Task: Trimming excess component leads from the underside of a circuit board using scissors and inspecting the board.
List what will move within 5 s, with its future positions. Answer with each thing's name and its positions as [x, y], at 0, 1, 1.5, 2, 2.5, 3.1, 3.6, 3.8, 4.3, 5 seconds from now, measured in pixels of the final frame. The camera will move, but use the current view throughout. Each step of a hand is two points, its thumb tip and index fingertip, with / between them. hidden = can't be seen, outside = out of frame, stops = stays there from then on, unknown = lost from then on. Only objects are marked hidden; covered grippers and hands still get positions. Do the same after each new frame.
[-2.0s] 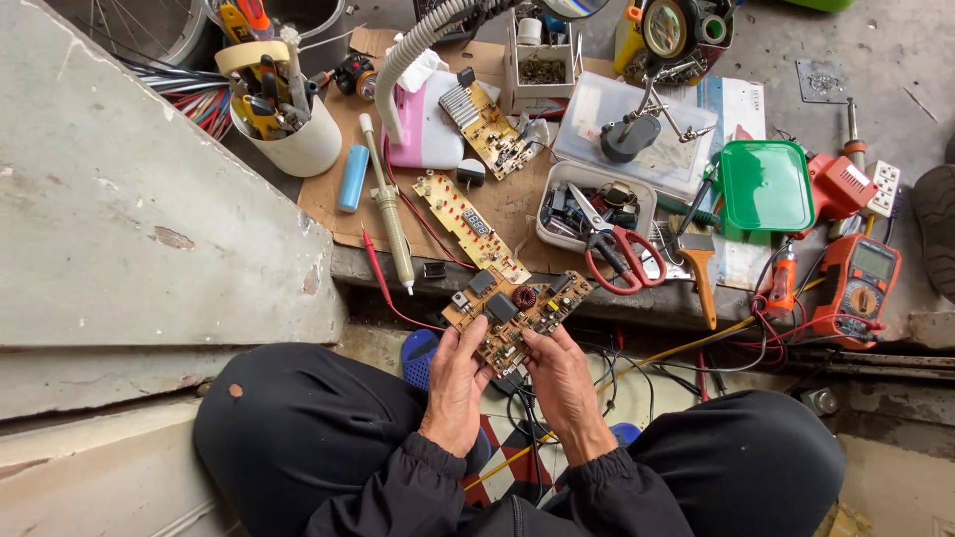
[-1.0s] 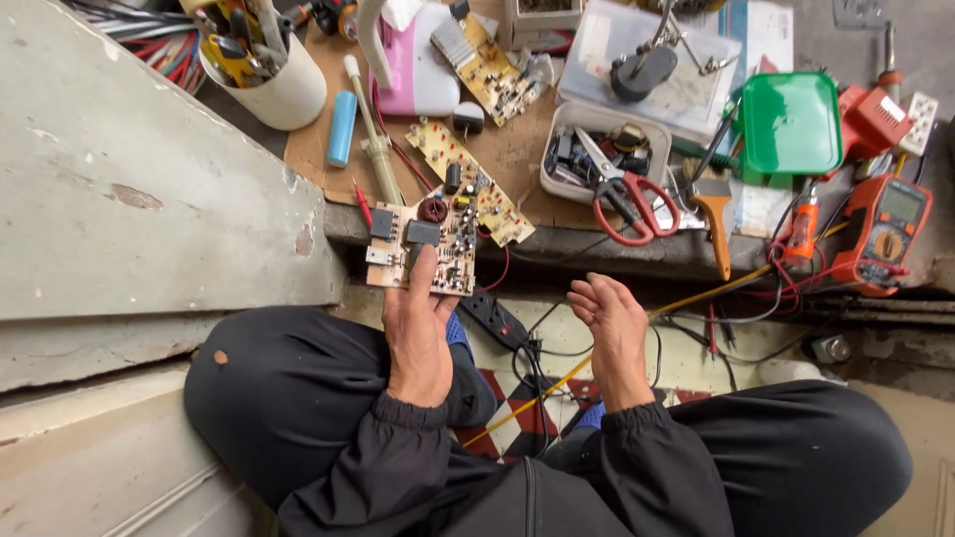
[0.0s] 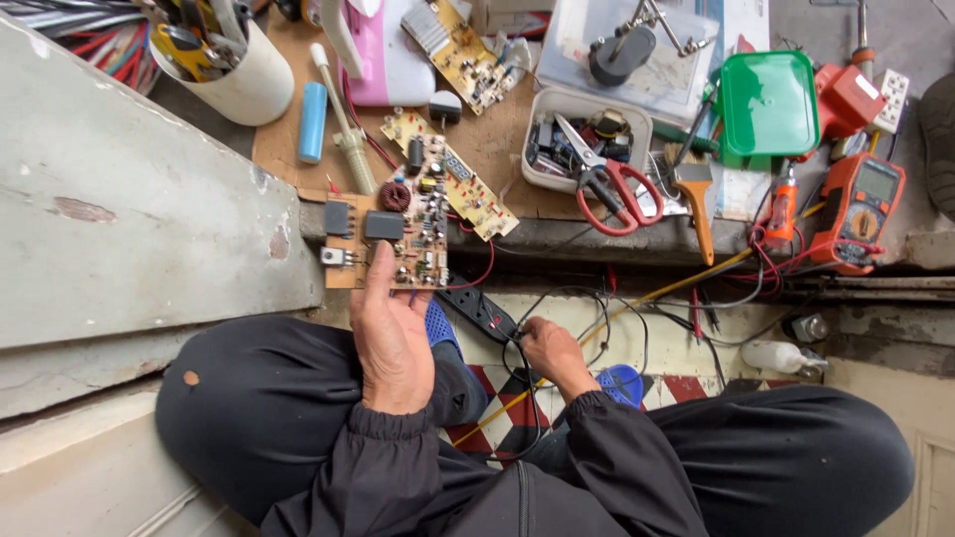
brown circuit board with copper coil: [391, 224] [407, 225] [382, 228] [446, 201] [518, 169] [550, 144] [557, 198] [578, 198] [681, 128] [619, 150]
long yellow display circuit board: [460, 179] [460, 179] [460, 179] [460, 179] [460, 179] [460, 179] [460, 179] [460, 179] [443, 156] [434, 153]
left hand: [384, 240]/[385, 232] [397, 236]/[405, 236] [384, 252]/[397, 244] [443, 232]/[456, 211] [518, 210]/[526, 208] [512, 146]/[508, 144] [558, 155]/[538, 168] [569, 96]/[559, 119] [505, 175]/[502, 162] [497, 171]/[502, 176]
right hand: [530, 337]/[524, 332] [521, 332]/[525, 337] [523, 276]/[519, 290] [534, 187]/[514, 182] [565, 181]/[566, 161] [720, 80]/[722, 79] [575, 200]/[579, 168] [604, 180]/[597, 170] [722, 118]/[702, 122] [632, 141]/[635, 151]

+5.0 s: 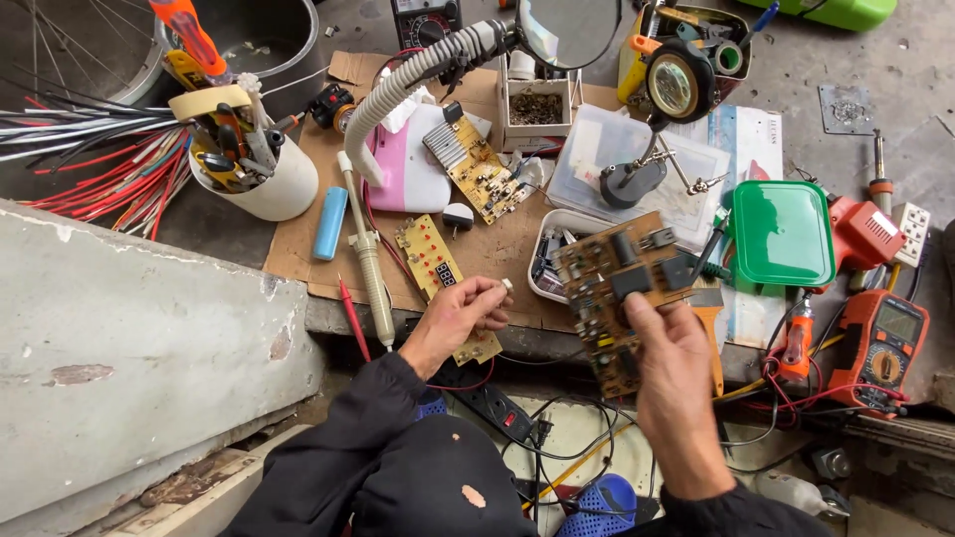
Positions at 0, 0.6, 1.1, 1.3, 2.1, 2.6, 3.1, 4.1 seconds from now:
brown circuit board with copper coil: [624, 295] [549, 302] [536, 299] [532, 299] [509, 325] [501, 331] [497, 329] [578, 264]
long yellow display circuit board: [440, 276] [426, 287] [421, 276] [418, 275] [424, 281] [424, 281] [421, 276] [495, 252]
red-handled scissors: [620, 313] [620, 313] [620, 313] [620, 313] [620, 313] [620, 313] [620, 313] [646, 308]
left hand: [501, 291]/[506, 290] [480, 310]/[479, 300] [479, 305]/[477, 294] [475, 302]/[473, 293] [463, 321]/[461, 312] [458, 322]/[461, 316] [456, 321]/[459, 317] [556, 243]/[555, 235]
right hand: [638, 291]/[640, 297] [547, 298]/[557, 310] [533, 301]/[542, 301] [529, 302]/[538, 296] [509, 333]/[517, 320] [502, 332]/[508, 328] [497, 327]/[503, 324] [643, 272]/[657, 261]

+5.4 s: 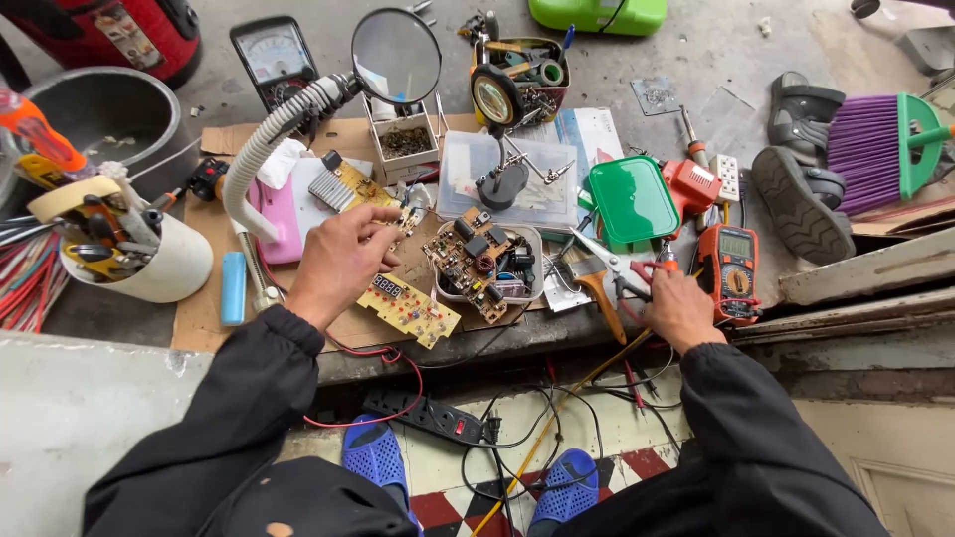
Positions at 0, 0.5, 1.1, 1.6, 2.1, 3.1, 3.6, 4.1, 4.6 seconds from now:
brown circuit board with copper coil: [473, 261] [473, 261] [466, 283] [474, 281] [466, 282] stops
black power cord with alligator clips: [492, 462] [492, 462] outside [455, 509] [555, 377] [506, 363] [497, 363] [507, 356] [505, 350]
left hand: [397, 232]/[398, 220] [417, 236]/[420, 249] [429, 238]/[426, 244] [479, 238]/[469, 247] [506, 347]/[499, 361] [504, 363]/[507, 357] [498, 362]/[498, 364] [505, 361]/[505, 360] [506, 356]/[509, 351]
right hand: [657, 303]/[660, 284] outside/[491, 528] outside [451, 491]/[461, 495] [564, 364]/[553, 355] [510, 382]/[497, 386] [498, 378]/[496, 360] [506, 353]/[512, 347] [506, 346]/[510, 350]

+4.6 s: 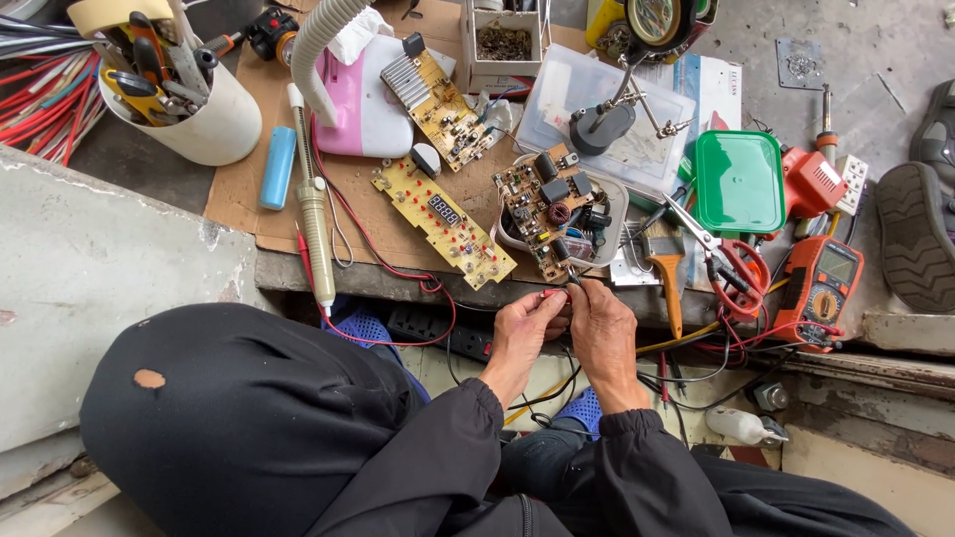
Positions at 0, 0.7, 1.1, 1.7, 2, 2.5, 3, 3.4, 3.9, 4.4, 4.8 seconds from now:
black power cord with alligator clips: [561, 292] [561, 292] [562, 291] [571, 295] [573, 294] [571, 290] [570, 292] [579, 286] [580, 353] [576, 346] [589, 392]
left hand: [564, 297]/[564, 295] [564, 296]/[565, 297] [562, 295]/[561, 294] [570, 290]/[568, 296] [549, 282]/[547, 290] [554, 281]/[551, 279] [553, 285]/[550, 284] [521, 263]/[520, 260] [478, 369]/[447, 361] [521, 418]/[528, 399] [531, 415]/[533, 361]
right hand: [571, 284]/[572, 291] [569, 287]/[573, 282] [567, 307]/[566, 287] [565, 302]/[569, 287] [565, 297]/[572, 292] [567, 301]/[575, 301] [563, 300]/[571, 301] [601, 305]/[619, 289] [503, 427]/[501, 421] [516, 356]/[506, 375] [590, 415]/[565, 436]

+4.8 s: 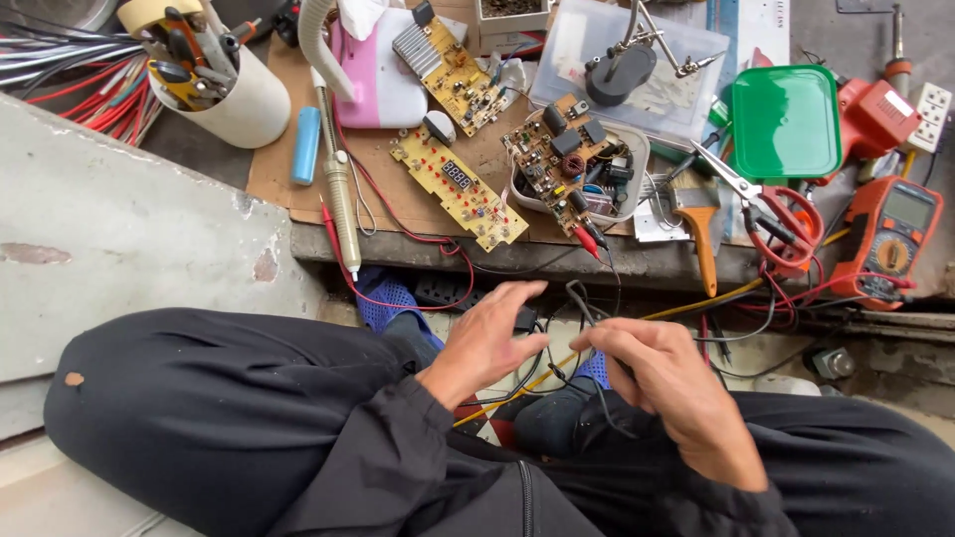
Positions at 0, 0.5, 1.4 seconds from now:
black power cord with alligator clips: [597, 316] [679, 439] [703, 268]
left hand: [545, 347]/[547, 297] [589, 334]/[568, 338] [719, 242]/[694, 283]
right hand: [598, 338]/[574, 359] [874, 358]/[846, 415] unknown

